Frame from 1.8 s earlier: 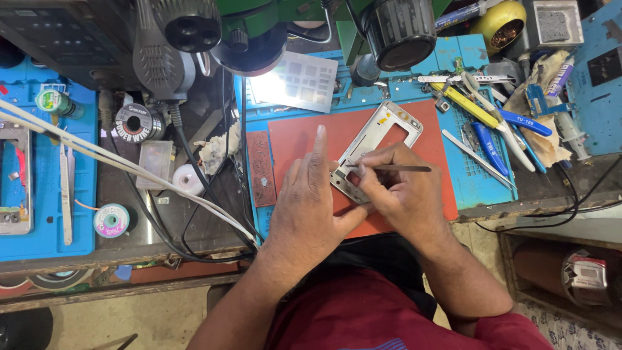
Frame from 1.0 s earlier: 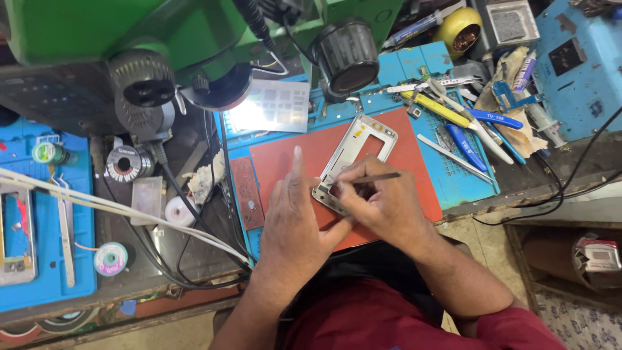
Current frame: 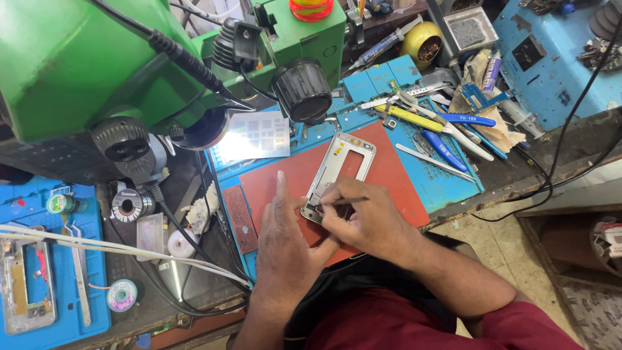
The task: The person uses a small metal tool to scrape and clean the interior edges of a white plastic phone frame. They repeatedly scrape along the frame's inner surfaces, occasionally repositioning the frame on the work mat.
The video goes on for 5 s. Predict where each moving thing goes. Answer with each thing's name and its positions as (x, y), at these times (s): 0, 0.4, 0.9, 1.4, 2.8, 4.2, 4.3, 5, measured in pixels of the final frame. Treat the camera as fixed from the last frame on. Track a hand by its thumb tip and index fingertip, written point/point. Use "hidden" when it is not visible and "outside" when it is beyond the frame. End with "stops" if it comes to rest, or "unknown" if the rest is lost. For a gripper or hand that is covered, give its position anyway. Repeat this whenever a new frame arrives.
white plastic phone frame: (337, 177) (340, 178) (339, 182) (342, 183) (362, 232) (318, 207) (323, 206) (352, 215)
thin metal scraping tool: (344, 201) (330, 219) (329, 212) (333, 219) (405, 208) (337, 200) (345, 199) (367, 202)
left hand: (341, 236)/(278, 173) (343, 238)/(278, 174) (345, 246)/(277, 180) (349, 245)/(280, 180) (335, 268)/(301, 187) (303, 236)/(262, 164) (307, 236)/(267, 164) (329, 245)/(291, 173)
right hand: (325, 212)/(329, 198) (321, 221)/(325, 210) (320, 224)/(324, 212) (325, 229)/(326, 215) (383, 217)/(376, 210) (326, 207)/(319, 200) (329, 207)/(322, 199) (350, 217)/(347, 205)

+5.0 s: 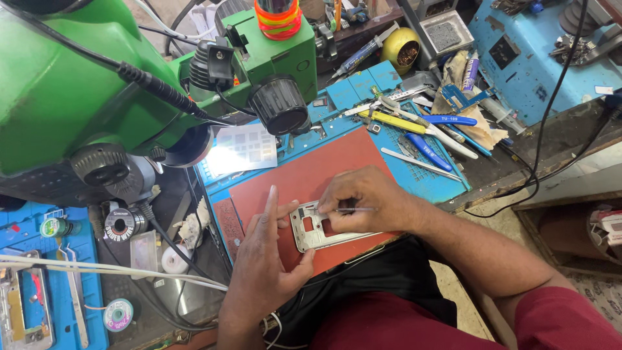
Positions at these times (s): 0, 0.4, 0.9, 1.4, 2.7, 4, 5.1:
white plastic phone frame: (332, 223) (331, 224) (326, 217) (351, 216) (311, 205) (301, 198) (297, 218)
thin metal scraping tool: (348, 209) (356, 212) (349, 204) (397, 190) (372, 201) (359, 186) (334, 215)
left hand: (312, 253)/(270, 186) (312, 254)/(270, 189) (309, 250)/(269, 184) (314, 245)/(291, 184) (327, 227)/(290, 164) (316, 222)/(279, 159) (312, 239)/(270, 177)
right hand: (332, 224)/(328, 213) (337, 223)/(332, 213) (330, 219)/(326, 208) (375, 192)/(369, 178) (344, 202)/(349, 198) (335, 193)/(338, 188) (323, 218)/(320, 205)

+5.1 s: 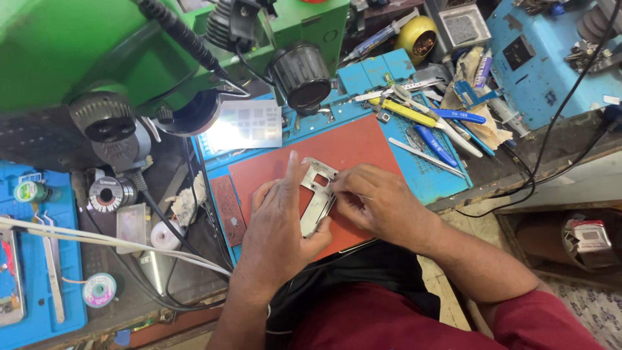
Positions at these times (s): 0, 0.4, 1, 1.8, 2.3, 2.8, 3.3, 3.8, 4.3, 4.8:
thin metal scraping tool: (352, 198) (357, 204) (356, 195) (358, 176) (352, 188) (351, 190) (349, 189) (352, 187) (362, 187) (362, 182)
left hand: (327, 221)/(292, 153) (331, 225)/(296, 157) (330, 223)/(296, 154) (332, 217)/(297, 148) (332, 217)/(299, 149) (332, 222)/(294, 153) (331, 221)/(292, 151) (333, 219)/(296, 150) (341, 222)/(297, 149) (334, 213)/(283, 141)
right hand: (339, 201)/(338, 186) (345, 204)/(344, 191) (339, 201)/(341, 184) (342, 190)/(343, 174) (336, 195)/(340, 181) (336, 200)/(338, 185) (336, 198)/(336, 185) (340, 196)/(339, 183) (349, 195)/(345, 185) (348, 187)/(343, 178)

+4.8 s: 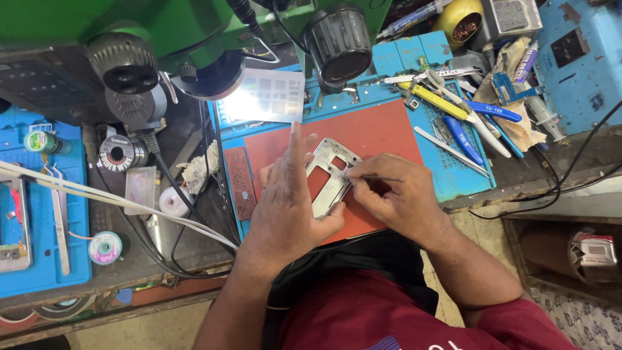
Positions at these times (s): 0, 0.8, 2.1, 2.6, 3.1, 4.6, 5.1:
white plastic phone frame: (325, 180) (301, 195) (307, 202) (315, 208) (311, 207) (314, 207) (316, 209)
thin metal scraping tool: (373, 178) (355, 163) (344, 165) (344, 172) (356, 172) (343, 181) (346, 179)
left hand: (339, 206)/(294, 125) (322, 222)/(274, 135) (322, 228)/(278, 141) (330, 231)/(286, 144) (327, 235)/(285, 148) (330, 232)/(288, 143) (331, 238)/(289, 148)
right hand: (357, 181)/(353, 171) (329, 175)/(331, 166) (318, 182)/(322, 171) (326, 183)/(324, 174) (332, 186)/(332, 176) (325, 190)/(324, 178) (326, 190)/(328, 175)

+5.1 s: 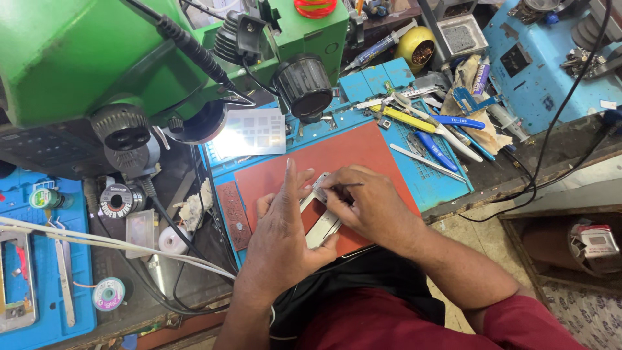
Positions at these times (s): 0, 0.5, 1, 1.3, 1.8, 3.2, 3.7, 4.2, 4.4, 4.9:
white plastic phone frame: (319, 215) (316, 220) (316, 222) (316, 221) (314, 222) (315, 217) (311, 213) (306, 213) stops
thin metal scraping tool: (342, 186) (334, 198) (329, 198) (328, 197) (329, 205) (333, 198) (346, 183) (342, 175) (345, 181) (330, 181)
left hand: (336, 241)/(288, 162) (335, 246)/(285, 166) (335, 244)/(282, 165) (336, 242)/(282, 163) (336, 246)/(280, 165) (334, 240)/(280, 161) (330, 235)/(279, 158) (325, 235)/(273, 158) stops
right hand: (326, 198)/(325, 185) (326, 209)/(326, 194) (323, 208)/(325, 195) (323, 208)/(324, 195) (326, 216)/(326, 201) (322, 202)/(320, 192) (330, 199)/(331, 188) (323, 188)/(324, 177) (327, 194)/(328, 182) (314, 192)/(314, 180)

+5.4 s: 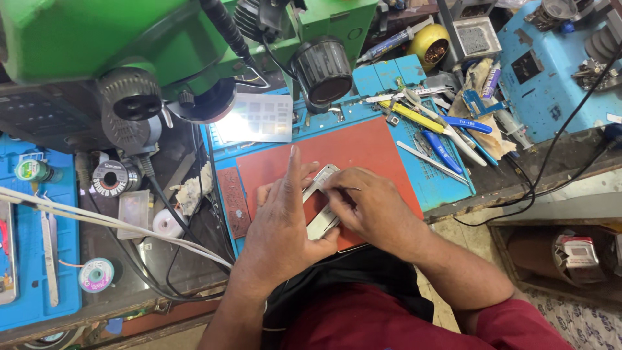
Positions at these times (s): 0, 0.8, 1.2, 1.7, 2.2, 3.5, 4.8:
thin metal scraping tool: (341, 190) (345, 185) (353, 181) (345, 184) (348, 190) (359, 179) (346, 180)

